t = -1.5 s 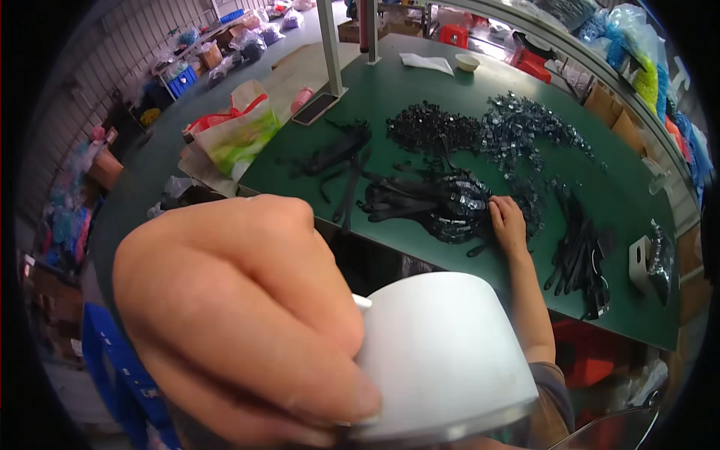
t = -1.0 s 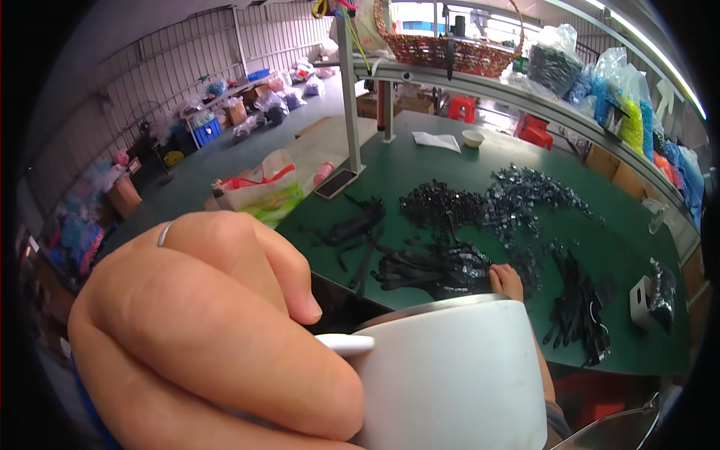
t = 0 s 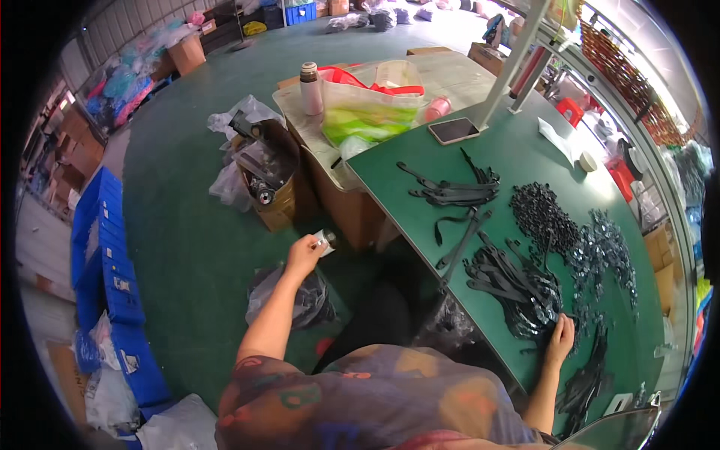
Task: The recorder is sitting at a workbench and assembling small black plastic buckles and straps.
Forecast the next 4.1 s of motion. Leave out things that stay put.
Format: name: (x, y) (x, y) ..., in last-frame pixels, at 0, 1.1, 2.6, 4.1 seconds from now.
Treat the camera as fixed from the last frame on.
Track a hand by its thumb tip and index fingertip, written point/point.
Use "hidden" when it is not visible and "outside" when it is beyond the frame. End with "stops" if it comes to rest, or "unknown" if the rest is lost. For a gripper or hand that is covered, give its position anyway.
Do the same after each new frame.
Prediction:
white cup with steel rim: (324, 242) (301, 73) hidden hidden
left hand: (323, 245)/(319, 245) (288, 88)/(294, 79) (459, 262)/(461, 250) (476, 202)/(481, 197)
right hand: (562, 320)/(560, 317) (567, 321)/(565, 320) (555, 319)/(559, 312) (558, 282)/(560, 285)

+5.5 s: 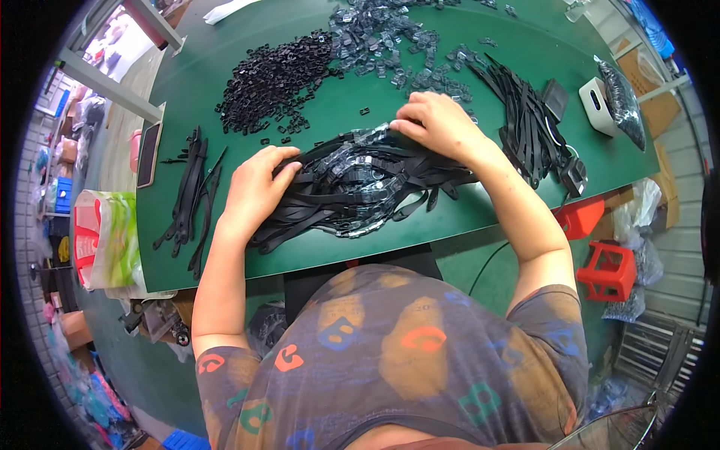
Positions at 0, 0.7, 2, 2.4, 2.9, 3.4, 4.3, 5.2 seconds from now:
black rubber strap: hidden hidden (272, 128) (339, 93) (371, 113) (369, 116) (354, 128) (354, 113)
translucent gray plastic buckle: hidden hidden hidden (390, 88) (395, 106) (389, 112) (376, 120) (360, 110)
left hand: (297, 167)/(295, 152) (208, 163)/(215, 158) (271, 88)/(274, 78) (345, 88)/(350, 82) (366, 115)/(370, 109) (366, 115)/(371, 109) (370, 133)/(359, 136) (347, 104)/(347, 98)
right hand: (400, 130)/(403, 118) (414, 109)/(411, 96) (376, 111)/(375, 105) (393, 67)/(382, 85) (387, 73)/(386, 101) (382, 77)/(380, 104) (373, 91)/(380, 106) (381, 88)/(367, 77)

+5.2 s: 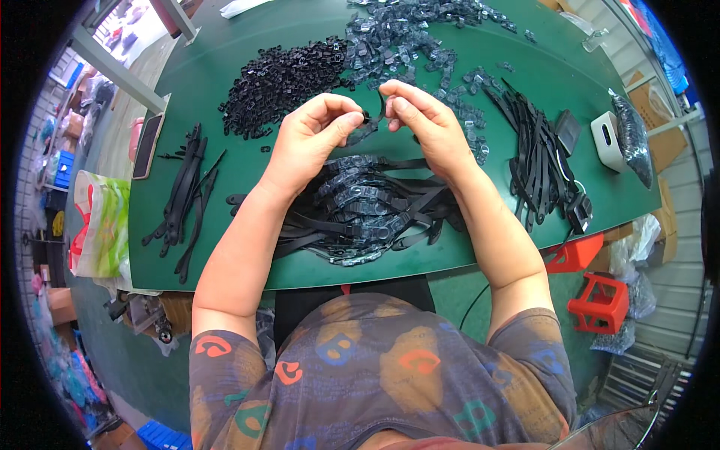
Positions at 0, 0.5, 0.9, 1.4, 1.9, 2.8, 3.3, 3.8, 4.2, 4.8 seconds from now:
black rubber strap: (362, 130) (364, 119) (353, 125) (360, 127) (355, 128) (370, 122) (381, 124) (378, 129) (375, 125) (349, 121)
left hand: (356, 120)/(357, 113) (357, 120)/(367, 109) (368, 137)/(365, 115) (370, 139)/(372, 120) (370, 141)/(373, 121) (373, 140)/(377, 114) (360, 125)/(356, 118) (357, 123)/(351, 121) (352, 116)/(344, 115) (365, 137)/(363, 112)
right hand: (394, 106)/(381, 93) (386, 119)/(378, 100) (386, 120)/(379, 114) (393, 132)/(392, 131) (389, 138)/(386, 135) (386, 127)/(379, 122) (369, 137)/(378, 109) (374, 139)/(378, 118) (374, 135)/(380, 116) (392, 119)/(382, 103)

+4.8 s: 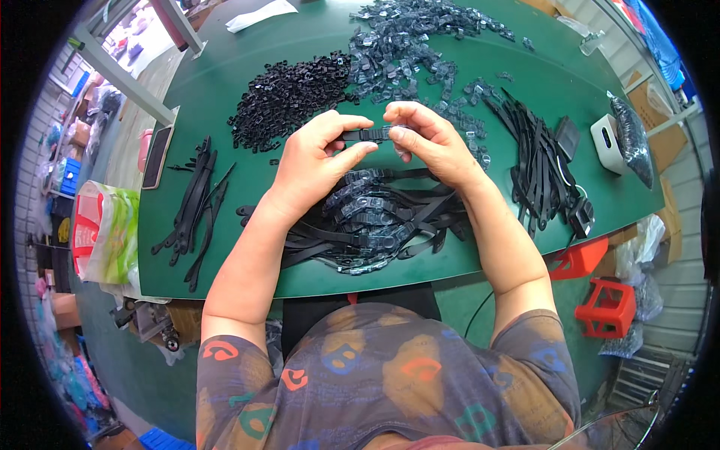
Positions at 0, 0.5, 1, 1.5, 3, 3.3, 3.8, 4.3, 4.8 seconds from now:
black rubber strap: (353, 135) (349, 141) (355, 133) (341, 130) (355, 143) (362, 148) (362, 151) (356, 163) (353, 161)
translucent gray plastic buckle: (380, 134) (380, 135) (375, 138) (365, 126) (371, 133) (377, 140) (379, 140) (376, 143) (367, 139)
black rubber strap: hidden hidden hidden (493, 110) (389, 145) (391, 149) (396, 141) (388, 138) (375, 128)
left hand: (370, 150)/(367, 126) (370, 149)/(368, 123) (361, 158)/(356, 150) (346, 134)/(353, 125) (362, 133)/(368, 139) (369, 140)/(375, 148) (369, 139)/(377, 139) (365, 140)/(371, 148) (359, 132)/(368, 123)
right hand: (394, 132)/(385, 117) (392, 136)/(390, 124) (390, 131)/(382, 120) (495, 108)/(502, 102) (390, 128)/(378, 142) (387, 133)/(377, 143) (395, 130)/(398, 122) (400, 129)/(397, 145) (393, 133)/(380, 118)

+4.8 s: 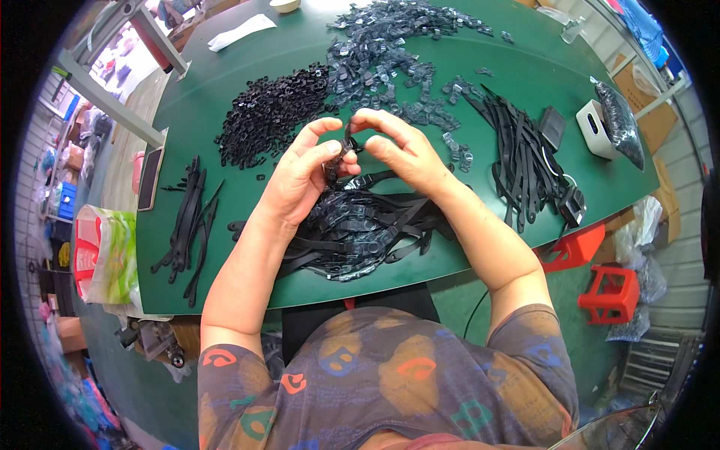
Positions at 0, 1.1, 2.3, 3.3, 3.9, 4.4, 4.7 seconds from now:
black rubber strap: (332, 171) (339, 175) hidden (325, 173) (339, 149) (322, 156) (324, 159)
translucent gray plastic buckle: (343, 148) hidden hidden hidden (361, 141) (352, 146) (356, 150)
black rubber strap: (350, 137) (367, 153) (363, 165) (349, 161) (365, 164) (376, 158) (381, 158)
left hand: (335, 142)/(344, 132) (339, 148)/(347, 149) (360, 171)/(356, 141) (356, 171)/(351, 148) (340, 155)/(342, 127) (341, 156)/(337, 116) (342, 160)/(337, 113)
right hand: (367, 140)/(355, 126) (359, 170)/(348, 140) (366, 160)/(367, 160) (368, 143)/(366, 164) (375, 127)/(371, 143) (372, 138)/(370, 133) (380, 123)/(367, 116)

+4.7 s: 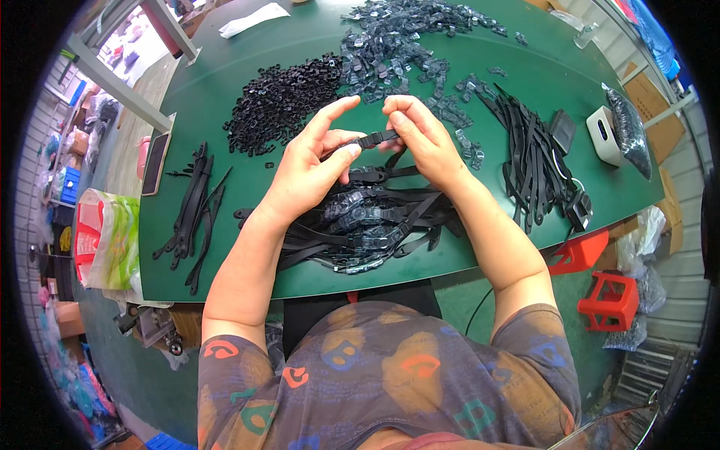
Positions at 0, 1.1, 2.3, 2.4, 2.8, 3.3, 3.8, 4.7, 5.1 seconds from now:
black rubber strap: hidden hidden (237, 207) (251, 222) (367, 293) (354, 312) (342, 333) (340, 329) (327, 311)
translucent gray plastic buckle: hidden hidden hidden (337, 101) (375, 258) (372, 312) (359, 327) (347, 327) (345, 306)
left hand: (356, 150)/(352, 102) (213, 167)/(206, 164) (238, 213)/(234, 195) (248, 230)/(246, 214) (353, 297)/(354, 283) (345, 316)/(347, 305) (342, 329)/(343, 319) (337, 340)/(327, 343) (345, 316)/(335, 300)
right hand: (396, 115)/(382, 108) (369, 182)/(365, 163) (352, 95)/(347, 84) (348, 111)/(337, 105) (357, 220)/(358, 261) (354, 283)/(354, 296) (339, 298)/(346, 313) (343, 314)/(337, 305) (351, 310)/(346, 303)

